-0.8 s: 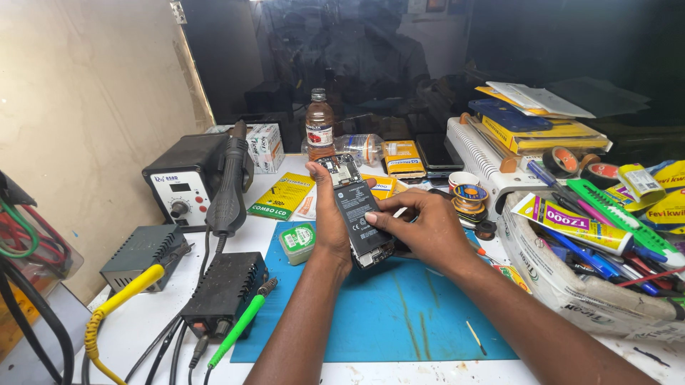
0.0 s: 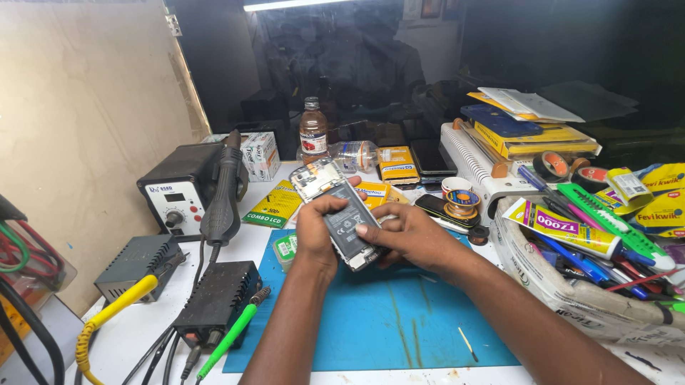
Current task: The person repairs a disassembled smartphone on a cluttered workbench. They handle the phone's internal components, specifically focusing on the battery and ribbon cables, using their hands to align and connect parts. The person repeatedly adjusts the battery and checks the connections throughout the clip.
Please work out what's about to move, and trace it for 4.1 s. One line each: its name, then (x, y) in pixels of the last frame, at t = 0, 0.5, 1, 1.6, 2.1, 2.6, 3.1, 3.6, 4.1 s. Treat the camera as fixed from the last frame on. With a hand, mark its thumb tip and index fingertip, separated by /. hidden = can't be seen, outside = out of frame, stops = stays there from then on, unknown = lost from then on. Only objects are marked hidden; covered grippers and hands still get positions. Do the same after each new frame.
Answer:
opened smartphone with exposed battery: (338, 214) (344, 210) (372, 226) (372, 229) (373, 231) (372, 232) (374, 231) (373, 231) (349, 222)
left hand: (340, 202)/(357, 179) (349, 188)/(362, 179) (387, 222)/(398, 216) (384, 224)/(397, 220) (386, 226)/(397, 223) (385, 228)/(395, 227) (388, 227)/(397, 225) (386, 226)/(397, 224) (352, 206)/(368, 197)
right hand: (362, 230)/(366, 224) (364, 229)/(364, 229) (390, 188)/(380, 196) (386, 199)/(379, 197) (386, 199)/(381, 201) (385, 199)/(382, 203) (381, 200)/(384, 207) (386, 198)/(382, 203) (389, 195)/(396, 187)

